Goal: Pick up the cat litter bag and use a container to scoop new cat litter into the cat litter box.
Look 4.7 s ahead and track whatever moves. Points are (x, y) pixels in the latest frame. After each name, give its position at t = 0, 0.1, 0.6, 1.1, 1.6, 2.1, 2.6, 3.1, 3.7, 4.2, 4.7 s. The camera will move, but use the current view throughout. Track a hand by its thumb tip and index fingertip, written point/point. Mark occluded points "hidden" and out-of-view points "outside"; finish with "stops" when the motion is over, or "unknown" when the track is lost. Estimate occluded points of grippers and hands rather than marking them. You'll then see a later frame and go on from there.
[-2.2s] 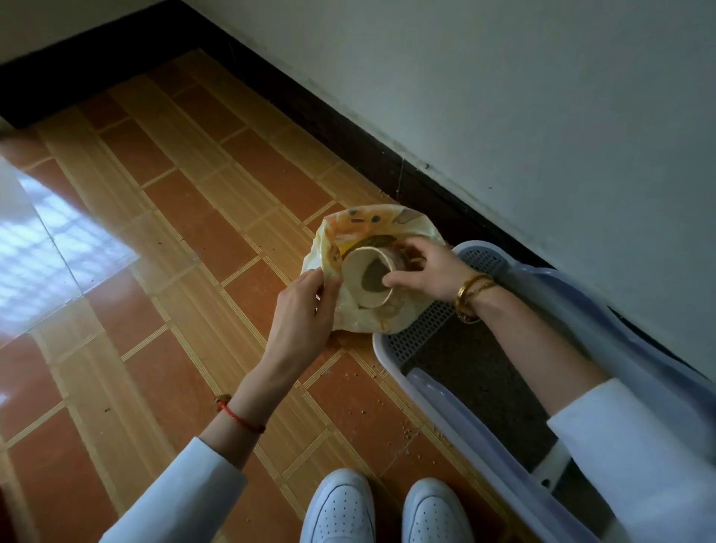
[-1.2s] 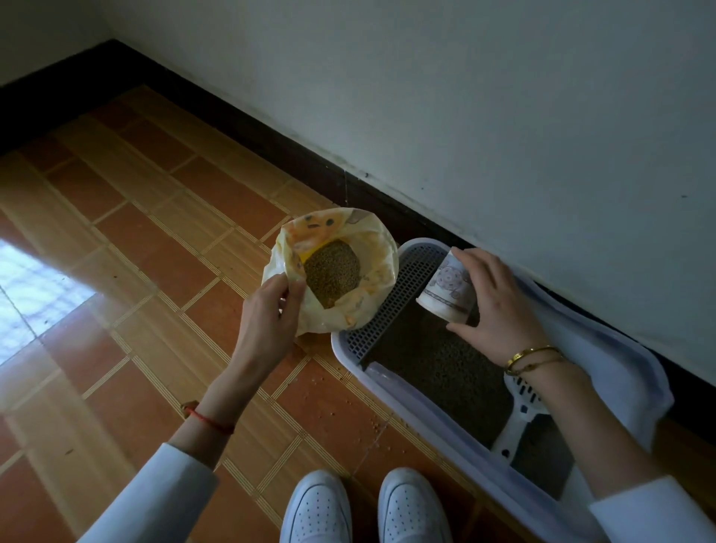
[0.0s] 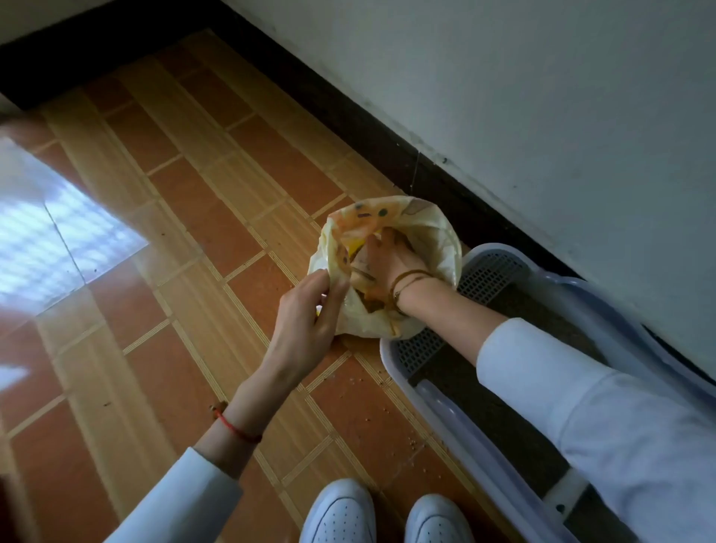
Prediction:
yellow cat litter bag: (386, 264) (385, 263) (383, 268) (390, 268) (404, 273) (412, 275) (409, 275) (395, 269) (366, 256) (332, 212) hidden
patterned paper cup: (365, 269) (364, 262) (355, 282) (387, 279) (493, 287) (538, 355) (563, 322) (403, 270) outside stops
left hand: (342, 279)/(333, 304) (342, 280)/(331, 306) (337, 283)/(329, 307) (350, 280)/(342, 308) (366, 284)/(358, 306) (369, 285)/(367, 302) (366, 287)/(364, 300) (354, 282)/(355, 299) (315, 267)/(320, 291) (239, 197)/(260, 223) unknown
right hand: (365, 279)/(372, 234) (372, 258)/(374, 220) (350, 309)/(355, 276) (394, 281)/(404, 242) (508, 310)/(528, 261) (532, 392)/(568, 313) (557, 368)/(578, 289) (393, 287)/(422, 232) (406, 214)/(421, 217) (392, 170)/(405, 196) unknown

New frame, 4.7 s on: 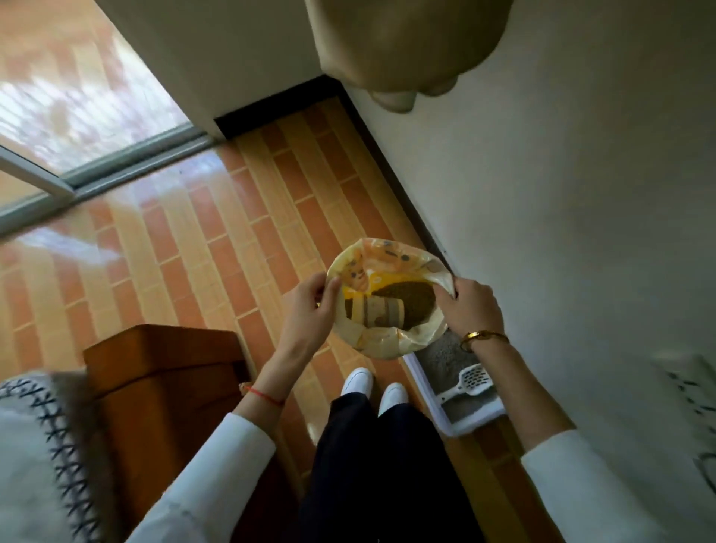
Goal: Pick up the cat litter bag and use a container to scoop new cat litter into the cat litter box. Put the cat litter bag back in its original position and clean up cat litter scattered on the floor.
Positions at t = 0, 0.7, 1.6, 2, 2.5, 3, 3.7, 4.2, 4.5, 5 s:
yellow cat litter bag: (389, 298) outside hidden hidden hidden outside outside outside outside outside
left hand: (338, 277)/(340, 299) outside unknown
right hand: (436, 283)/(443, 298) outside unknown

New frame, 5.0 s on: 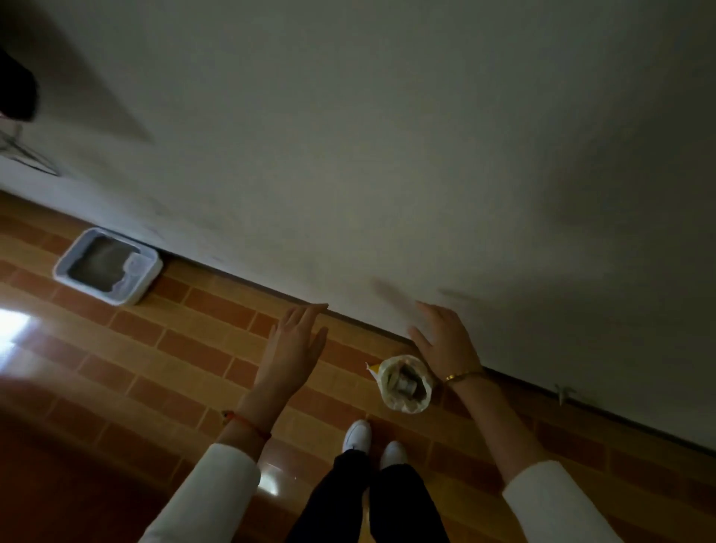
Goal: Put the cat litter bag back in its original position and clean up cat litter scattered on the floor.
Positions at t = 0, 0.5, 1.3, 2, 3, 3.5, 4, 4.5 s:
left hand: (325, 329)/(325, 305) (179, 428)/(163, 381) outside outside outside outside outside outside
right hand: (411, 326)/(419, 303) (347, 346)/(343, 296) outside outside outside outside outside outside

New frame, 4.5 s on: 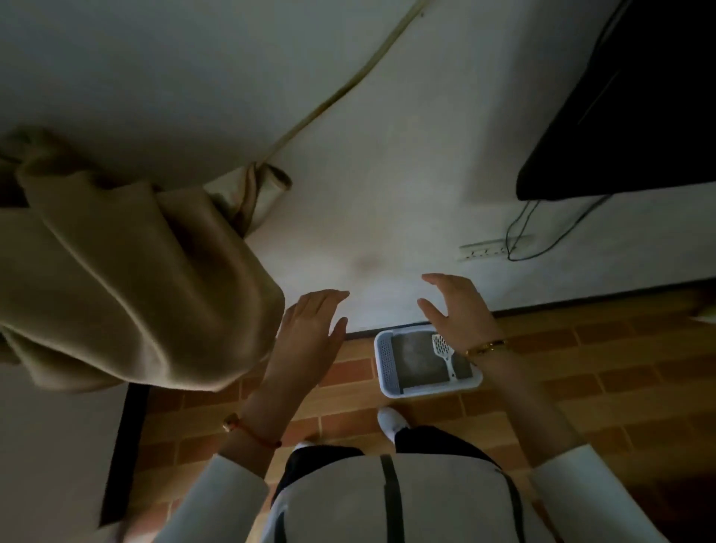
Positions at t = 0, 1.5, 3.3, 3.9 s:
left hand: (342, 319)/(344, 292) (355, 379)/(357, 365) (334, 374)/(342, 374) (333, 372)/(341, 372)
right hand: (419, 300)/(424, 276) (386, 406)/(394, 399) (349, 369)/(354, 371) (357, 370)/(355, 371)

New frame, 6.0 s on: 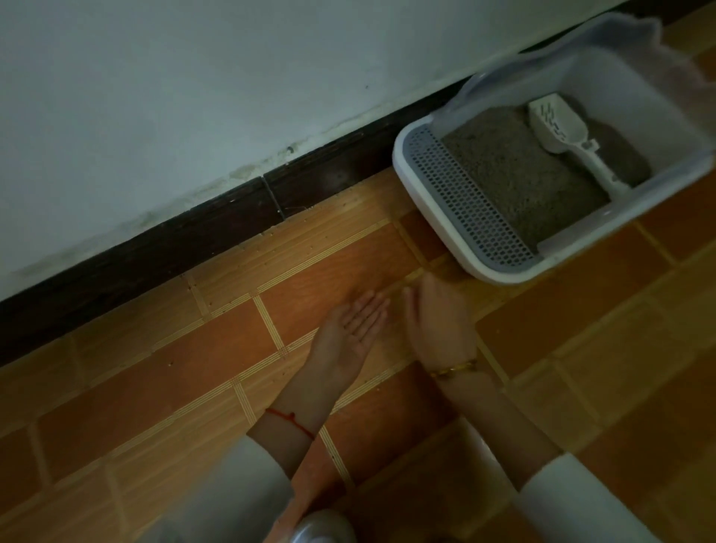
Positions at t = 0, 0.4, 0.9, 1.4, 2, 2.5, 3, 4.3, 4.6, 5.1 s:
left hand: (359, 305)/(379, 299) (397, 312)/(413, 315) (402, 328)/(416, 328) (350, 323)/(368, 314) (335, 326)/(356, 317) (293, 340)/(317, 328) (328, 341)/(350, 332) (221, 322)/(240, 303) (194, 327)/(216, 305) (190, 337)/(202, 321)
right hand: (403, 291)/(409, 296) (499, 297)/(515, 307) (405, 339)/(413, 343) (468, 309)/(467, 307) (385, 335)/(395, 335) (367, 365)/(369, 361) (446, 325)/(475, 328) (286, 255)/(305, 244) (256, 244)/(267, 230) (201, 338)/(191, 332)

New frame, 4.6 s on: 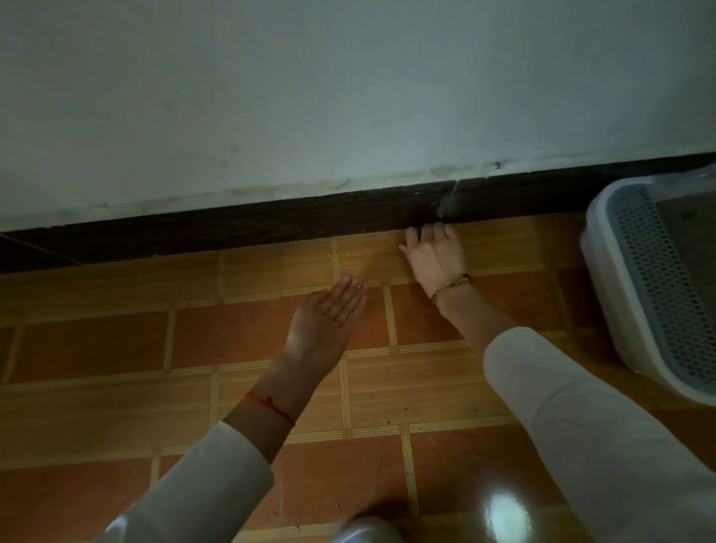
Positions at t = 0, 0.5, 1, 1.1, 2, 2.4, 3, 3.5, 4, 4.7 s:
left hand: (333, 296)/(357, 284) (324, 303)/(343, 295) (260, 322)/(278, 306) (252, 326)/(270, 309) (237, 344)/(255, 325) (301, 308)/(328, 289) (452, 284)/(485, 266) (681, 194)/outside unknown
right hand: (407, 241)/(418, 232) (331, 308)/(326, 299) (343, 266)/(341, 250) (345, 263)/(337, 247) (301, 307)/(297, 298) (360, 290)/(354, 285) (568, 294)/(518, 263) outside unknown

